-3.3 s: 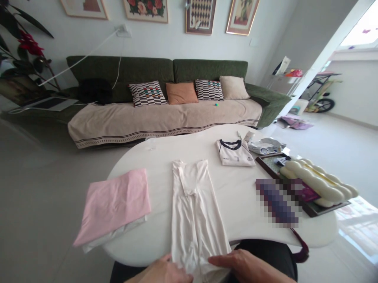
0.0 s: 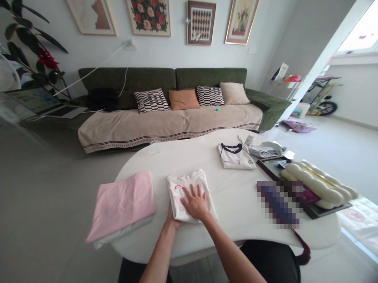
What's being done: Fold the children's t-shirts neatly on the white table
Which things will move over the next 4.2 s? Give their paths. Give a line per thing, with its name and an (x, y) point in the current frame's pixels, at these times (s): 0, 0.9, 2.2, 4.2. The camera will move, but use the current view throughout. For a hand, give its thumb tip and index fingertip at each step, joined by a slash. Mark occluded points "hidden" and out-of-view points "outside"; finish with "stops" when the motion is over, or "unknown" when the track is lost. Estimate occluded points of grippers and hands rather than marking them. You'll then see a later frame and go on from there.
cream t-shirt with rainbow print: (190, 197) (191, 210) (241, 151) (238, 156)
left hand: (180, 194)/(187, 189) (177, 198)/(175, 196) (228, 152)/(223, 144) (151, 210)/(152, 207)
right hand: (183, 201)/(185, 189) (211, 203)/(212, 195) (248, 148)/(246, 146) unknown

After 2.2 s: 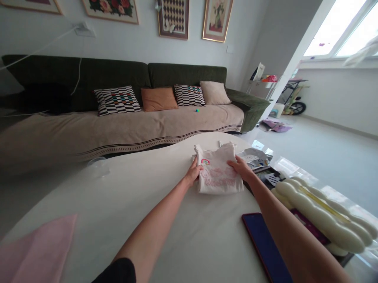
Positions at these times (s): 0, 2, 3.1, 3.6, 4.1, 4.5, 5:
pink t-shirt with colorful print: (35, 253) (35, 253) outside outside (111, 193) (140, 223) (144, 261)
left hand: (202, 170)/(197, 158) outside outside unknown

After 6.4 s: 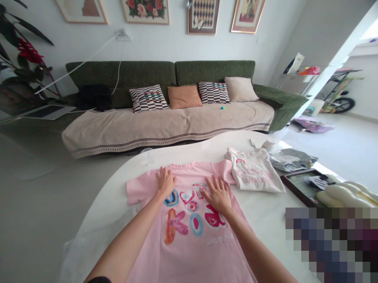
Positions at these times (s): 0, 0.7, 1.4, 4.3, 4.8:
pink t-shirt with colorful print: (192, 224) (190, 234) (185, 243) (210, 239) (208, 239)
left hand: (176, 178)/(172, 171) (190, 222)/(189, 202) (120, 264)/(121, 241) (163, 175)/(165, 176) (175, 185)/(175, 174)
right hand: (204, 192)/(208, 180) (205, 192)/(209, 179) outside/(167, 256) unknown

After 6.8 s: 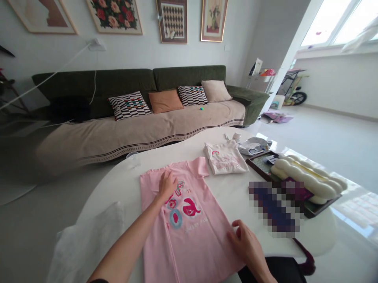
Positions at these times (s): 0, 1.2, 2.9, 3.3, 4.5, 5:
pink t-shirt with colorful print: (184, 220) (175, 234) (176, 223) (176, 232) (175, 244) (167, 235)
left hand: (177, 178)/(175, 172) (164, 183)/(161, 173) (184, 173)/(183, 165) (179, 181)/(178, 170) outside (142, 229)/(148, 229)
right hand: (231, 231)/(232, 229) (211, 282)/(194, 260) (190, 269)/(186, 243) outside/(196, 269) outside (192, 207)/(190, 206)

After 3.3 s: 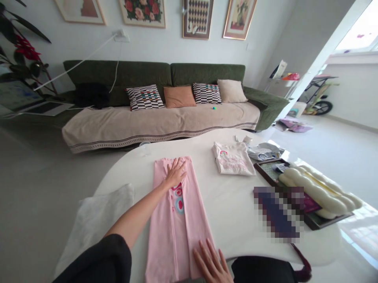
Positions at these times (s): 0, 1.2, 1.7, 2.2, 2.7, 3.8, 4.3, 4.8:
pink t-shirt with colorful print: (178, 218) (174, 237) (164, 227) (172, 209) (173, 210) (180, 204) (181, 211) (186, 209)
left hand: (186, 174)/(186, 164) outside/(168, 275) (152, 207)/(157, 208) (154, 186)/(156, 186) (152, 188)/(152, 183) (170, 196)/(174, 188) (168, 220)/(167, 207) (191, 230)/(198, 225)
right hand: (204, 271)/(194, 252) (217, 282)/(199, 268) (198, 197)/(195, 196) (193, 181)/(191, 180) (191, 178)/(194, 176) (188, 219)/(184, 210) (192, 213)/(192, 213) (189, 208)/(189, 193)

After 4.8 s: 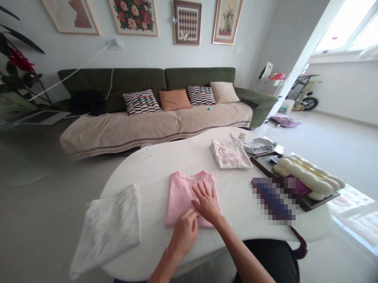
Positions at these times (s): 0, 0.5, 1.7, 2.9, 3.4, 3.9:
pink t-shirt with colorful print: (193, 199) (201, 207) (221, 202) (232, 148) (230, 156) (230, 156)
grayish-white t-shirt: (109, 228) (109, 228) (109, 228) (109, 228) (132, 233) (128, 237)
left hand: (199, 219)/(205, 214) (188, 210)/(186, 195) (187, 202)/(184, 194) (158, 195)/(156, 187) (131, 222)/(134, 213) (119, 217)/(121, 221)
right hand: (195, 201)/(193, 187) (201, 203)/(204, 187) (223, 197)/(220, 196) (225, 162)/(225, 155) (199, 234)/(192, 218) (203, 237)/(194, 221)

